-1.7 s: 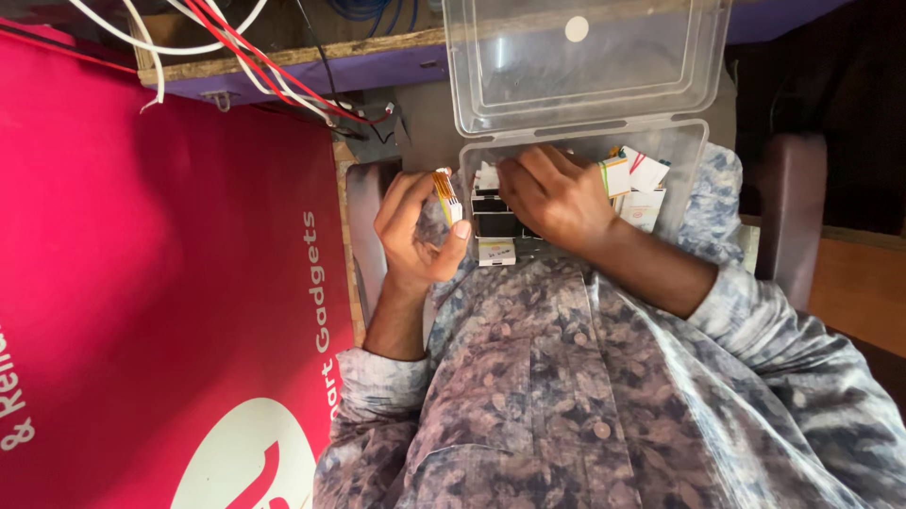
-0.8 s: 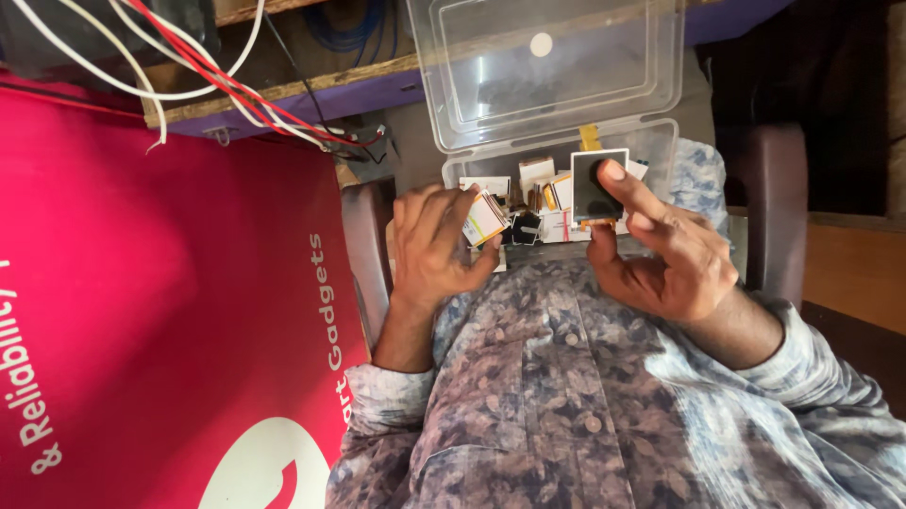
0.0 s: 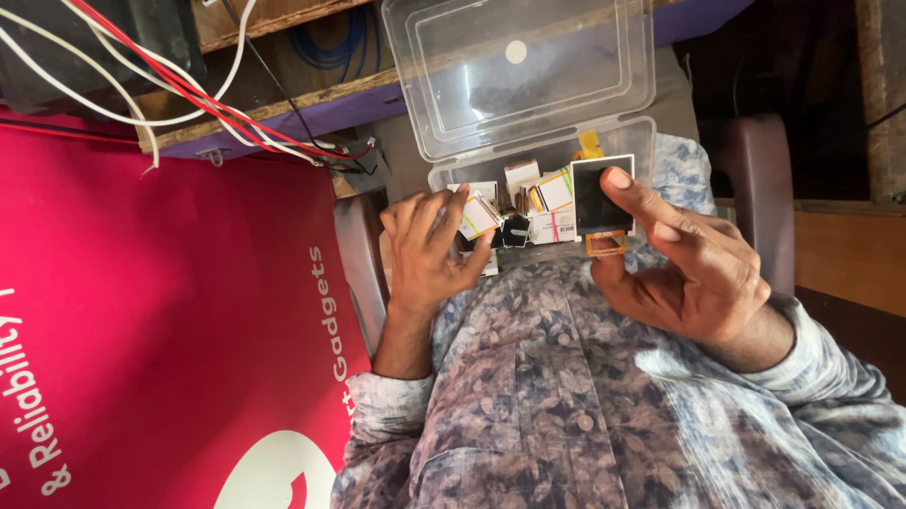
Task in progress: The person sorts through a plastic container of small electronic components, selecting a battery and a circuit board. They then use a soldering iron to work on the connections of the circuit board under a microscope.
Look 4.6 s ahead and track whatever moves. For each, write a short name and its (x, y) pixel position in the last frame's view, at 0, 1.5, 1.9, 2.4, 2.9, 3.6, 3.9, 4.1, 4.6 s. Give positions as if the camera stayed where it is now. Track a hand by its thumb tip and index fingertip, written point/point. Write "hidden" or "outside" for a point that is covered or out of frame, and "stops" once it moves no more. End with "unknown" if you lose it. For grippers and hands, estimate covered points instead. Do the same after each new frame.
stack of LCD screens with yellow-green band: (477, 215) (395, 204) (396, 205) (392, 203) (398, 205) (402, 207) (400, 202) (407, 201) (399, 197)
LCD screen with yellow pull tab: (603, 195) (589, 219) stops
LCD screen with teal pull tab: hidden hidden hidden (516, 180) (542, 173) (557, 189) (536, 189) (526, 192) (535, 174)
left hand: (490, 234)/(466, 187) (413, 225)/(399, 185) (411, 227)/(398, 187) (406, 228)/(394, 187) (411, 229)/(399, 189) (413, 231)/(400, 190) (416, 226)/(401, 187) (428, 225)/(406, 184) (413, 220)/(402, 181)
right hand: (605, 237)/(668, 206) (487, 221)/(459, 204) (493, 212)/(491, 204) (540, 199)/(532, 165) (560, 191)/(562, 154) (580, 211)/(587, 166) (560, 192)/(548, 176) (551, 191)/(545, 180) (557, 180)/(546, 167)

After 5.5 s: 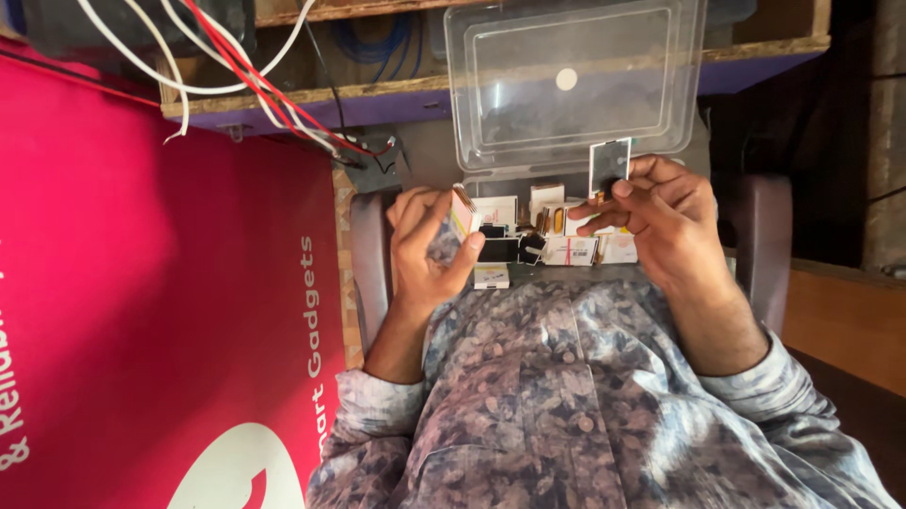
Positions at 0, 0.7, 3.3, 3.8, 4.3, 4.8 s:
stack of LCD screens with yellow-green band: (462, 213) (513, 222) (512, 216) (431, 213) (425, 204) (439, 213)
LCD screen with teal pull tab: (610, 165) (649, 143) hidden hidden hidden hidden
white-backed LCD screen with red print: (495, 212) (495, 212) (495, 212) (495, 212) (511, 216) (526, 221)
left hand: (480, 235)/(456, 193) (520, 239)/(505, 199) (518, 234)/(503, 193) (449, 237)/(431, 196) (439, 230)/(423, 192) (451, 240)/(440, 197)
right hand: (625, 183)/(612, 184) (647, 173)/(651, 153) unknown

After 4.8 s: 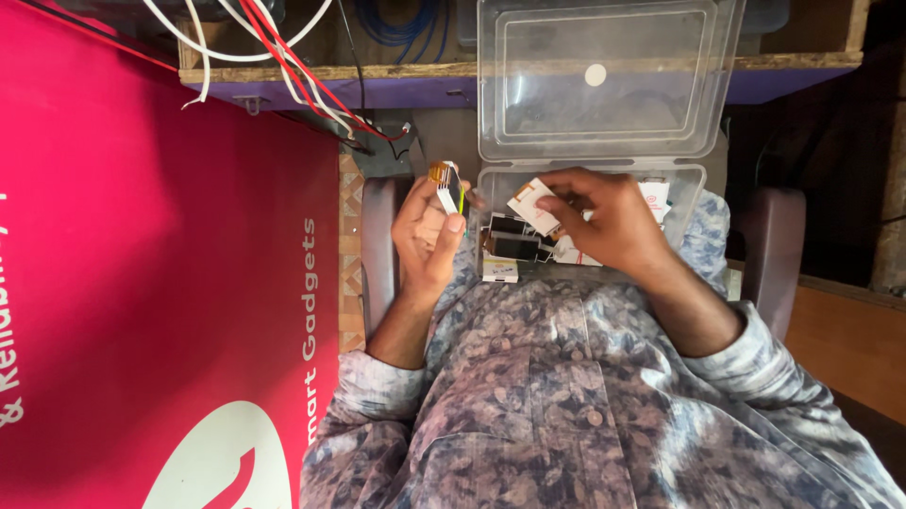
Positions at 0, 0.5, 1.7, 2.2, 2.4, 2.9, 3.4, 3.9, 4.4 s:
stack of LCD screens with yellow-green band: (450, 189) (463, 205) (514, 237) (514, 230) (483, 210) (473, 184) stops
white-backed LCD screen with red print: (537, 205) (559, 231) (599, 232) (632, 197) (624, 202) (536, 195) (508, 204) hidden hidden
small bunch of black LCD screens: (512, 245) (512, 245) (512, 245) (512, 245) (512, 245) (512, 245) (512, 245) (519, 234) (568, 207)
left hand: (460, 218)/(452, 174) (464, 234)/(466, 187) (507, 263)/(524, 207) (498, 260)/(526, 203) (481, 243)/(490, 181) (490, 216)/(473, 163) (494, 215)/(482, 166) (495, 219)/(486, 174) (490, 216)/(481, 166)
right hand: (542, 209)/(540, 189) (574, 229)/(572, 210) (613, 226)/(624, 212) (633, 203)/(661, 195) (639, 197)/(650, 221) (555, 223)/(545, 199) (514, 261)/(510, 215) (528, 249)/(529, 227) (572, 203)/(575, 189)

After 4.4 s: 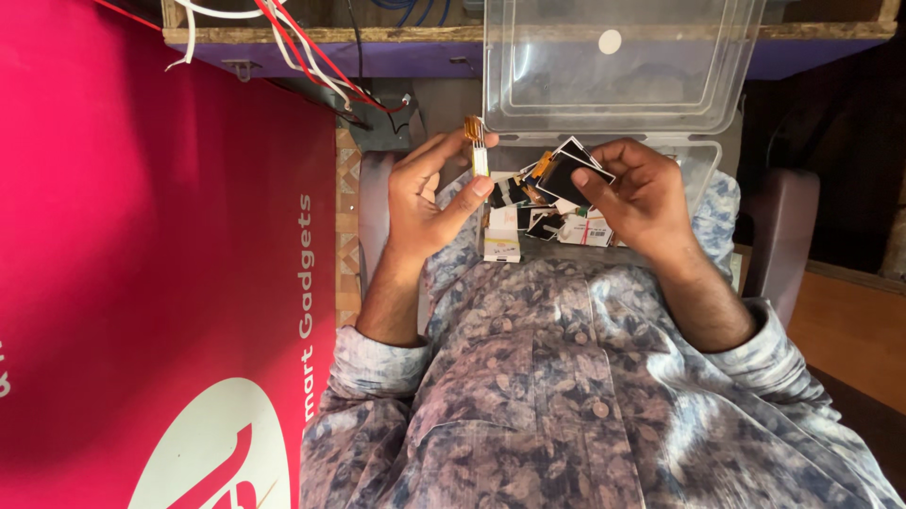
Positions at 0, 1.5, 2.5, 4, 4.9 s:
stack of LCD screens with yellow-green band: (478, 148) (500, 190) (518, 199) (523, 180) (526, 168)
small bunch of black LCD screens: (572, 173) (591, 166) hidden hidden hidden
stack of LCD screens with green band: hidden hidden hidden (657, 224) (631, 195)
left hand: (490, 182)/(480, 128) (485, 205)/(517, 167) (522, 226)/(523, 173) (507, 201)/(512, 157) (513, 187)/(523, 145)
right hand: (576, 170)/(578, 156) (634, 154)/(607, 158) (570, 207)/(560, 194) (647, 219)/(644, 183) (612, 207)/(630, 165)

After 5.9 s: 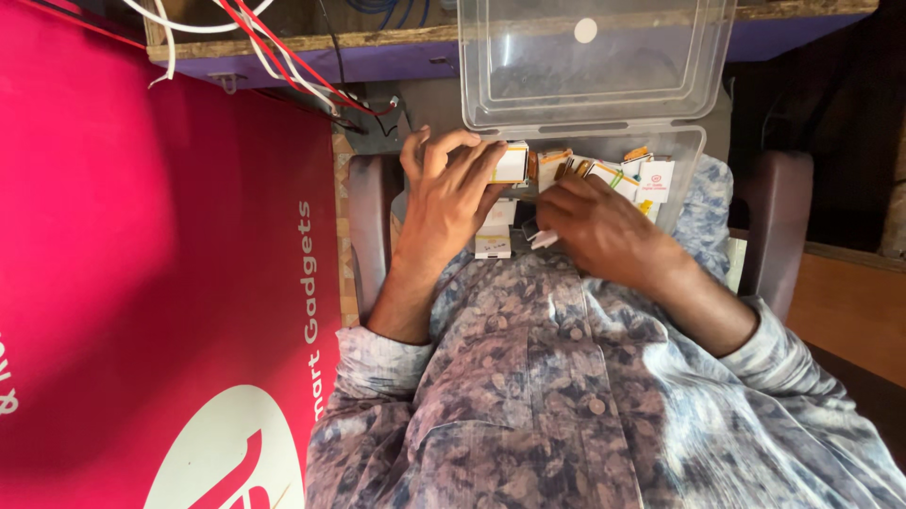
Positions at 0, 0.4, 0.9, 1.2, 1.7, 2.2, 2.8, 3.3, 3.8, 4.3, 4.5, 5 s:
loose bunch of assorted LCD screens: (539, 230) (585, 187) (583, 186) (585, 185) (581, 184) (578, 186) (536, 225) (518, 213) (530, 201) (526, 184) (531, 183) (528, 210)
right hand: (558, 236)/(547, 220) (589, 191)/(585, 170) (608, 177)/(584, 167) (620, 168)/(597, 159) (615, 165)/(583, 164) (595, 178)/(575, 174) (537, 235)/(552, 206) (529, 242)/(500, 221) (532, 224)/(506, 194) (505, 218)/(512, 201) (510, 224)/(524, 208) (539, 262)/(545, 243)

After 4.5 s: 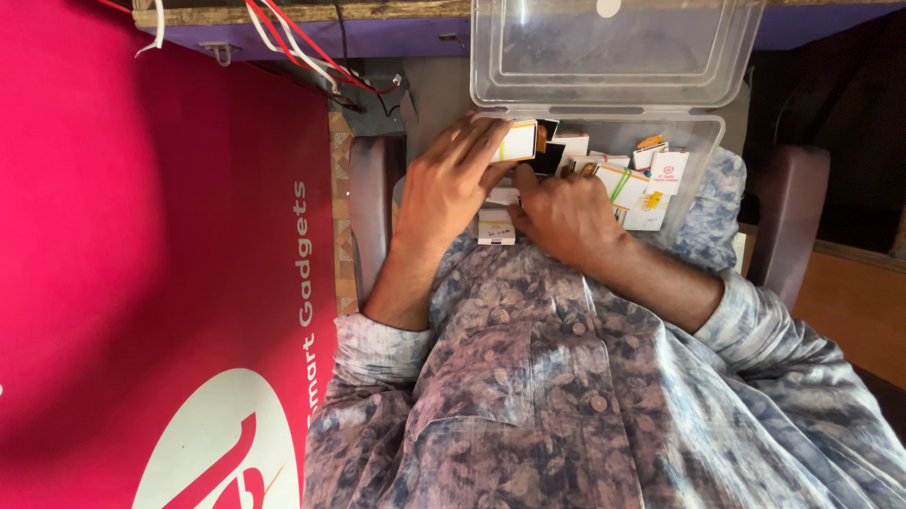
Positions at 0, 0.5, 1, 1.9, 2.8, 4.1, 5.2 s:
stack of LCD screens with yellow-green band: (517, 140) (519, 143) (519, 143) (515, 145) (508, 163) (493, 162) hidden
stack of LCD screens with green band: (620, 185) (620, 185) (620, 185) (620, 185) (620, 185) (761, 152) (658, 172)
loose bunch of assorted LCD screens: (539, 168) (535, 196) (535, 196) (528, 202) (540, 213) stops
small stack of white-framed LCD screens: hidden hidden hidden hidden hidden (600, 170) (517, 159)
left hand: (511, 165)/(504, 119) (513, 166)/(506, 120) (515, 168)/(505, 121) (514, 168)/(501, 123) (512, 188)/(503, 137) (600, 183)/(603, 166) (533, 148)/(552, 124)
right hand: (515, 210)/(530, 194) (545, 250)/(551, 230) (543, 246)/(545, 192) (504, 262)/(519, 187) (603, 179)/(601, 170) (744, 160)/(756, 162) (634, 193)/(646, 158)

